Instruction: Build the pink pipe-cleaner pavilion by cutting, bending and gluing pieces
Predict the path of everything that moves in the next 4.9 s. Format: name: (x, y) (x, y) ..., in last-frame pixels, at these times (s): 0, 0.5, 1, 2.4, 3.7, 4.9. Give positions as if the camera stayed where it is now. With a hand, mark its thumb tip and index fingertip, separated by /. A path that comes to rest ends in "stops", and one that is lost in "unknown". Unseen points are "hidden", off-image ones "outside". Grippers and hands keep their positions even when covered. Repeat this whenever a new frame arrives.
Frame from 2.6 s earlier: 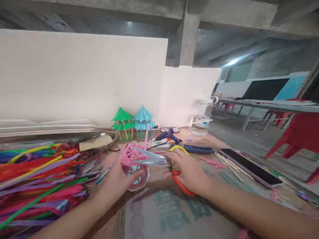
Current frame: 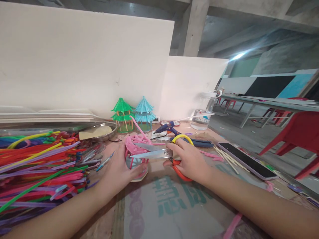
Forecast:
left hand: (147, 160)/(137, 141) (145, 156)/(138, 143) (142, 156)/(136, 139) (141, 158)/(139, 143) (142, 156)/(130, 132) (144, 162)/(139, 148)

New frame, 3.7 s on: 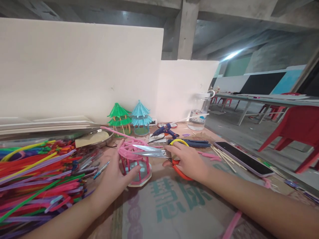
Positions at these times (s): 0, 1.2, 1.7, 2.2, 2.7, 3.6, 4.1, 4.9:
left hand: (139, 161)/(126, 138) (141, 167)/(136, 153) (145, 167)/(139, 150) (146, 169)/(139, 152) (142, 164)/(137, 150) (142, 164)/(133, 145) (141, 164)/(137, 151) (143, 169)/(140, 153)

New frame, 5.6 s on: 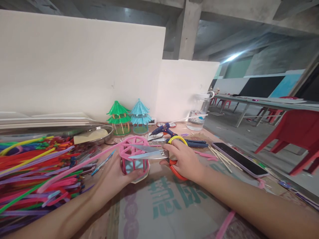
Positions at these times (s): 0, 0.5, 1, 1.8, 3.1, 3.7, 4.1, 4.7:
scissors with yellow and orange handles: (165, 154) (166, 155) (166, 156) (166, 156) (164, 154) (159, 155) (167, 154) (167, 154)
right hand: (159, 161)/(162, 149) (159, 163)/(162, 150) (158, 163)/(162, 150) (160, 162)/(164, 154) (160, 161)/(159, 150) (165, 158)/(159, 150) (151, 175)/(143, 153) unknown

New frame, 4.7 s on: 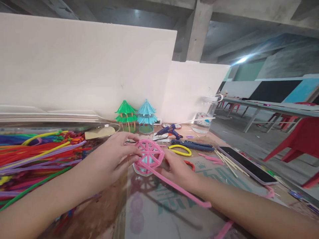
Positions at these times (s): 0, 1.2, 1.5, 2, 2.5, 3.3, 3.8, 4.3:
pink pipe-cleaner pavilion: (148, 157) (146, 158) (145, 158) (146, 158) (147, 158) (142, 162) (141, 164) (149, 153)
left hand: (135, 154)/(143, 158) (138, 154)/(140, 157) (132, 154)/(143, 156) (142, 157)/(145, 162) (144, 159)/(149, 164) (134, 144)/(139, 148) (137, 152)/(137, 156) (117, 132)/(118, 143)

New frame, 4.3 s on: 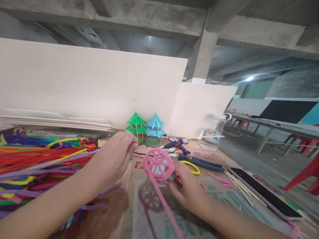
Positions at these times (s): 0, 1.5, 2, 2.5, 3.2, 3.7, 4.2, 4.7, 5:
pink pipe-cleaner pavilion: (159, 166) (155, 173) (155, 174) (151, 177) (149, 179) (152, 160) (150, 154) stops
dark blue hot glue gun: (176, 144) (176, 144) (176, 144) (176, 144) (175, 145) (185, 135) (195, 160) (190, 170) (189, 171)
left hand: (135, 144)/(134, 153) (151, 171)/(158, 175) (153, 173)/(153, 178) (148, 166)/(145, 179) (146, 172)/(143, 177) (149, 168)/(142, 171) (146, 160)/(139, 165) (148, 163)/(143, 166) (147, 163)/(142, 168)
right hand: (167, 180)/(163, 169) (162, 185)/(157, 169) (162, 185)/(157, 169) (168, 175)/(165, 167) (178, 152)/(179, 149) (180, 139)/(177, 141) (186, 168)/(189, 170) (178, 180)/(181, 176) (176, 181)/(175, 173)

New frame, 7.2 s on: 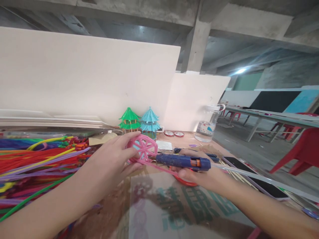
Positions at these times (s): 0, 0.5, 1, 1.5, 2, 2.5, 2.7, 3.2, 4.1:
pink pipe-cleaner pavilion: (143, 149) (143, 150) (144, 150) (141, 155) (138, 160) (141, 163) (142, 163) (144, 163) (147, 174)
dark blue hot glue gun: (183, 163) (185, 163) (184, 165) hidden (173, 128) (172, 136) stops
right hand: (176, 174)/(171, 165) (176, 175)/(175, 163) (177, 179)/(174, 165) (181, 159)/(182, 156) (169, 133)/(169, 133) (174, 144)/(176, 143) (185, 141)/(186, 141) (161, 185)/(161, 169) (164, 158)/(156, 163)

